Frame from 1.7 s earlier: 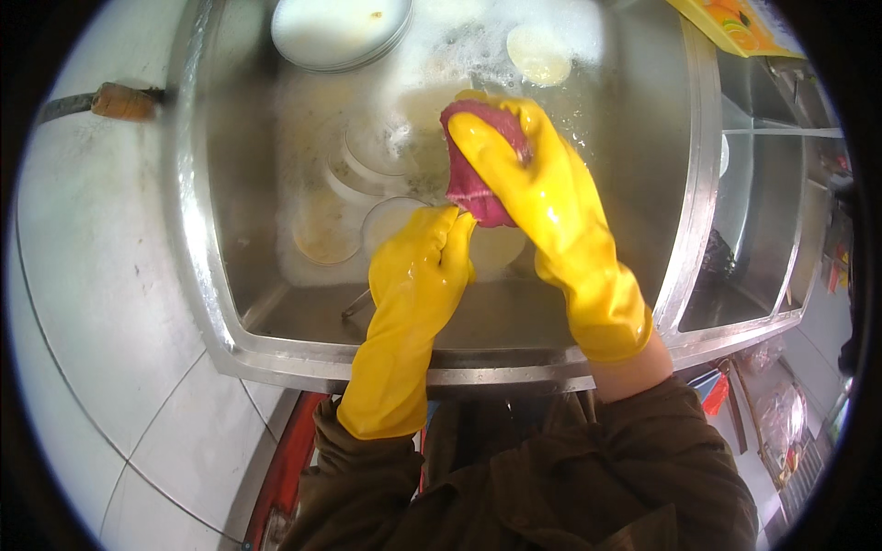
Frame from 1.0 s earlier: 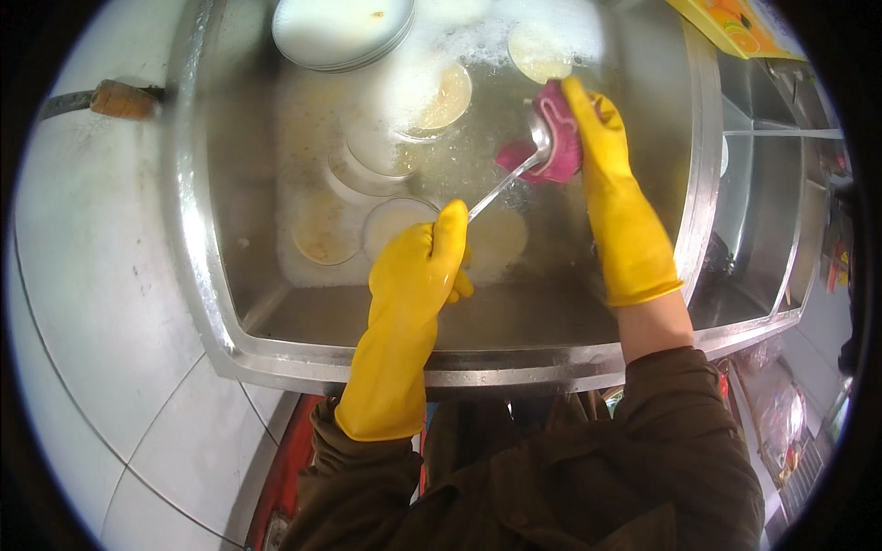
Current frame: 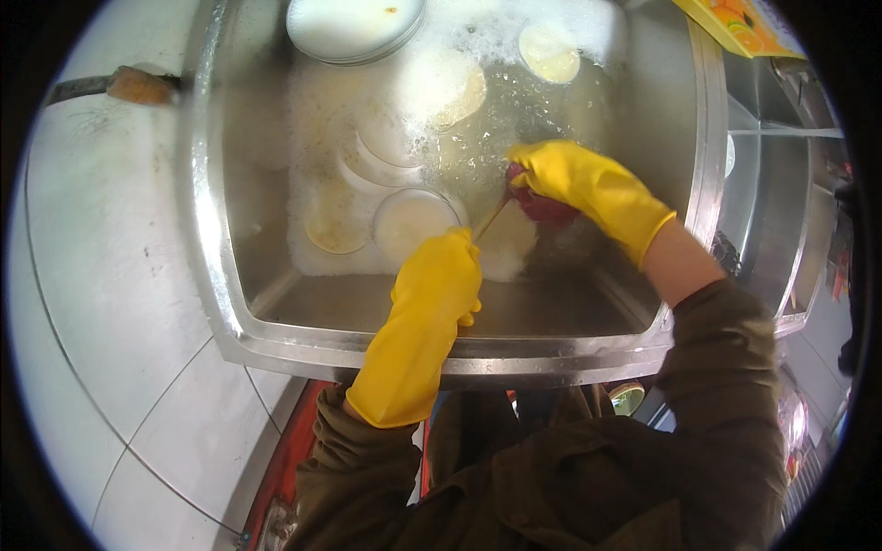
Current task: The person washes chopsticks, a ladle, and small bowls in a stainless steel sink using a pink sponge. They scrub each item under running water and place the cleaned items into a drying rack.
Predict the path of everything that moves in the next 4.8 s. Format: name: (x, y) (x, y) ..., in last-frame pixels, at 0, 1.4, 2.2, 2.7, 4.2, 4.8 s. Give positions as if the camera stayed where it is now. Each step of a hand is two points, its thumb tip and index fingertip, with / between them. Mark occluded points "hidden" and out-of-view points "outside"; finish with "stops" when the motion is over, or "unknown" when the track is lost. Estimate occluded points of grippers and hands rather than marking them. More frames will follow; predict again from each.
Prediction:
metal ladle: (493, 216) (474, 133) hidden hidden hidden hidden
left hand: (471, 250)/(471, 256) (499, 38)/outside (440, 223)/(431, 186) (468, 234)/(448, 185) (461, 223)/(446, 177) (459, 222)/(446, 183)
right hand: (522, 181)/(519, 170) (509, 229)/(505, 202) (715, 178)/(746, 159) (494, 148)/(541, 139) (588, 174)/(584, 153) (598, 160)/(592, 145)

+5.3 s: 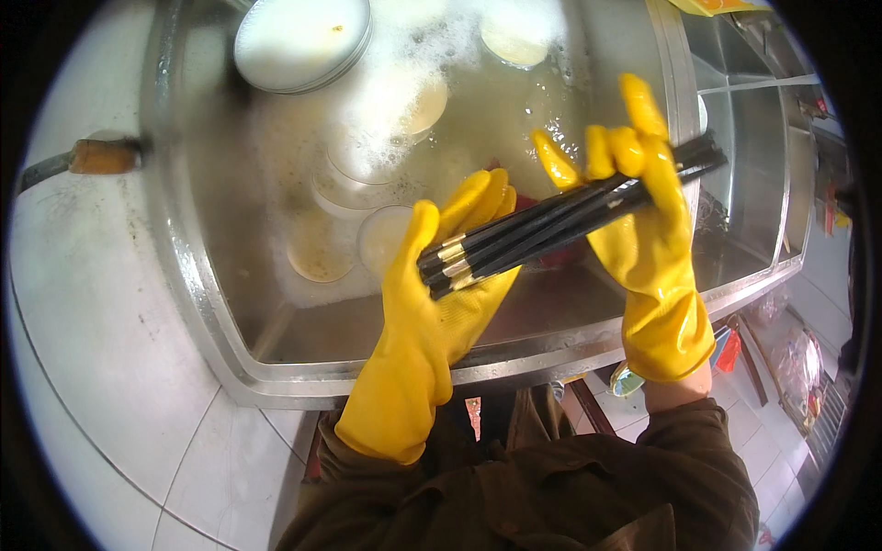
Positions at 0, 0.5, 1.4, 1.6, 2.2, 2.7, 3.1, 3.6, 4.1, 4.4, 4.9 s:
pink cleaning cloth: (549, 248) (549, 248) (490, 201) (434, 193) (520, 128) (442, 185) (436, 203) (436, 207) (511, 139) (477, 219) (519, 117)
bundle of black chopsticks: (568, 218) (476, 220) (457, 225) (473, 217) (467, 211) (460, 229) (458, 253) (448, 244) (463, 215) (470, 209) (499, 204)
left hand: (409, 206)/(476, 185) (497, 259)/(510, 253) (492, 248)/(498, 241) (489, 278)/(493, 252) (499, 268)/(492, 244) (481, 264)/(483, 248) (489, 262)/(488, 245) (474, 256)/(471, 241) (484, 266)/(477, 248) (468, 208)/(471, 197) (500, 290)/(494, 252)
right hand: (674, 155)/(631, 82) (519, 159)/(537, 123) (495, 248)/(481, 213) (431, 212)/(437, 192) (508, 160)/(523, 157) (457, 164)/(470, 158) (448, 219)/(445, 204) (444, 242)/(437, 226) (511, 146)/(520, 149) (459, 260)/(441, 230) (522, 91)/(525, 87)

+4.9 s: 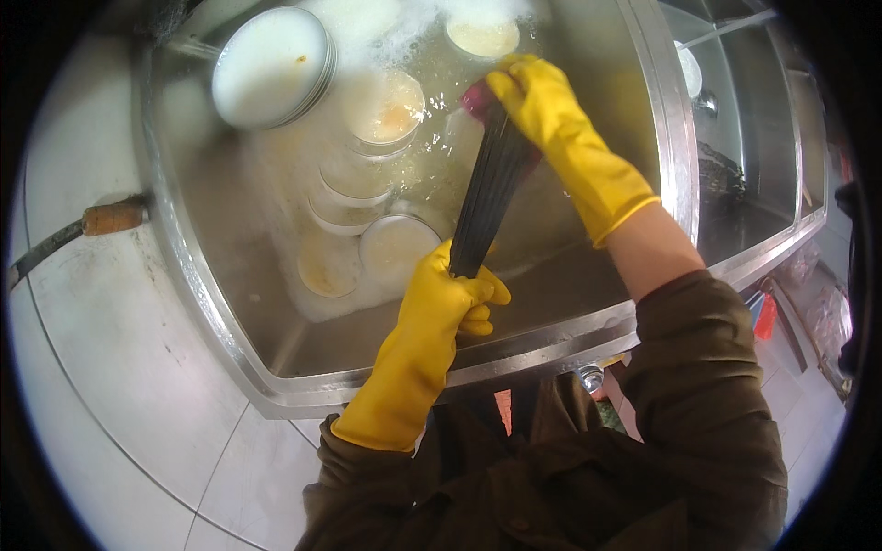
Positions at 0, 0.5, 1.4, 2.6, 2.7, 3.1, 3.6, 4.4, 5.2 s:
pink cleaning cloth: (491, 107) (518, 93) (518, 93) (512, 108) (523, 128) (438, 193) (483, 138) stops
bundle of black chopsticks: (485, 200) (493, 166) (449, 217) (469, 211) (459, 213) (467, 210) (501, 224) (692, 176) (688, 177)
left hand: (495, 286)/(489, 248) (483, 263)/(435, 193) (472, 260)/(487, 247) (485, 295)/(499, 244) (482, 287)/(487, 237) (487, 287)/(498, 238) (506, 417)/(531, 338) (647, 175)/(577, 105) (648, 130)/(606, 60)
right hand: (495, 79)/(500, 75) (473, 93)/(460, 91) (511, 105)/(548, 70) (519, 99)/(538, 104) (514, 135)/(531, 136) (419, 203)/(437, 189) (577, 103)/(550, 112) (718, 193)/(712, 179) unknown

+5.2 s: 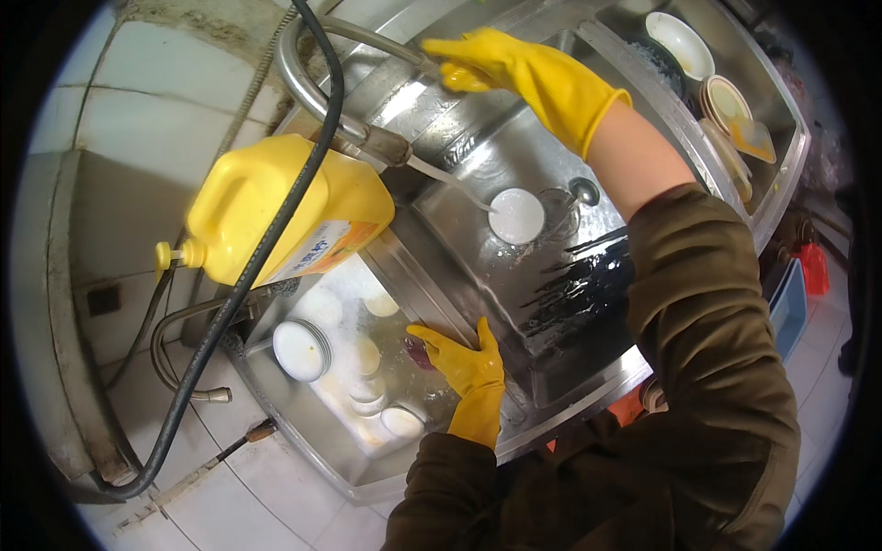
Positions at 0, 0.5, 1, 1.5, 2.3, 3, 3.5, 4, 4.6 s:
clear plastic lid with orange stain: hidden hidden (750, 137) (750, 137) (750, 137) (749, 149) (764, 126) stops
metal faucet with lever: (389, 141) (442, 70) stops
left hand: (482, 322)/(409, 327) (472, 310)/(399, 318) (483, 303)/(418, 293) (640, 309)/(617, 295) (700, 186)/(676, 156) (706, 130)/(690, 125) (682, 118)/(679, 103) (683, 126)/(674, 128) (724, 128)/(722, 128)
right hand: (427, 53)/(436, 72) (692, 272)/(693, 233) (748, 479)/(762, 454) (789, 386)/(791, 377) (784, 180)/(797, 174) (784, 131)/(785, 111) stops

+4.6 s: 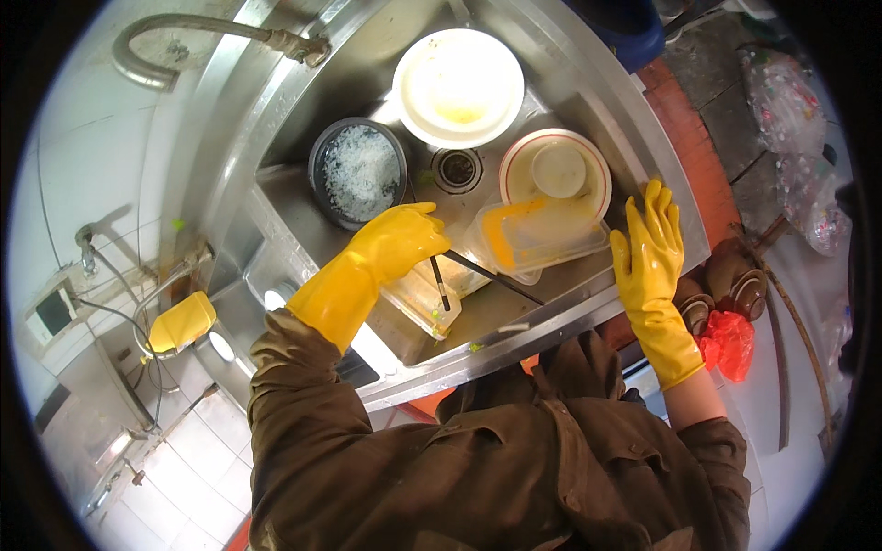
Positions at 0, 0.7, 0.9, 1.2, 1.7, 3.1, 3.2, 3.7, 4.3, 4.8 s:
bundle of black chopsticks: (469, 264) (439, 211) (469, 202) (471, 264) (608, 268) (661, 270) (667, 260) (615, 262) (388, 370) (311, 477)
left hand: (430, 252)/(444, 243) (450, 275)/(484, 259) (458, 279)/(483, 263) (500, 289)/(512, 270) (583, 301)/(588, 288) (520, 267)/(528, 253) (512, 273)/(522, 262) (494, 280)/(505, 268) (300, 362)/(314, 319) (248, 488)/(242, 462)
right hand: (623, 237)/(637, 203) (467, 254)/(448, 223) (466, 251)/(449, 239) (527, 309)/(508, 281) (602, 245)/(591, 216) (657, 222)/(641, 242) (654, 220)/(641, 244) (600, 224)/(579, 229) (393, 385)/(390, 369) (331, 492)/(351, 485)

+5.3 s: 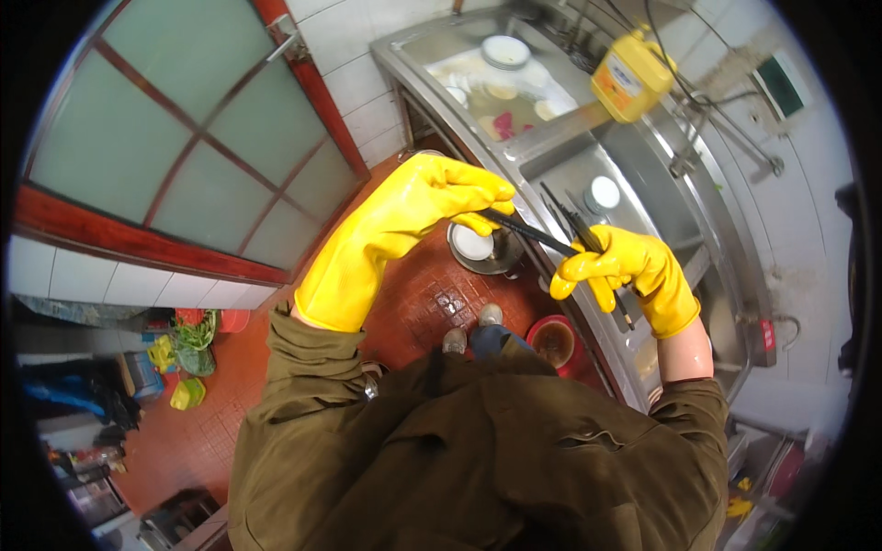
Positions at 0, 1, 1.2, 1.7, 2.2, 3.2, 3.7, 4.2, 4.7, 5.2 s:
pink cleaning cloth: (507, 125) (507, 125) (507, 125) (507, 125) (507, 125) (488, 64) (510, 89) (506, 74) stops
bundle of black chopsticks: (565, 245) (555, 93) (561, 82) (549, 93) (508, 97) (489, 111) (499, 111) stops
left hand: (487, 192)/(503, 188) (469, 91)/(470, 100) (490, 94)/(501, 107) (496, 87)/(514, 92) (490, 89)/(500, 105) (476, 113)/(478, 118) (486, 109)/(481, 122) stops
right hand: (572, 270)/(569, 287) (571, 66)/(570, 68) (561, 59)/(565, 54) (528, 64)/(530, 62) (517, 91)/(511, 94) (478, 85)/(483, 89) (533, 130)/(538, 141) (498, 157)/(501, 167) (511, 165)/(512, 172) (519, 132)/(521, 129)

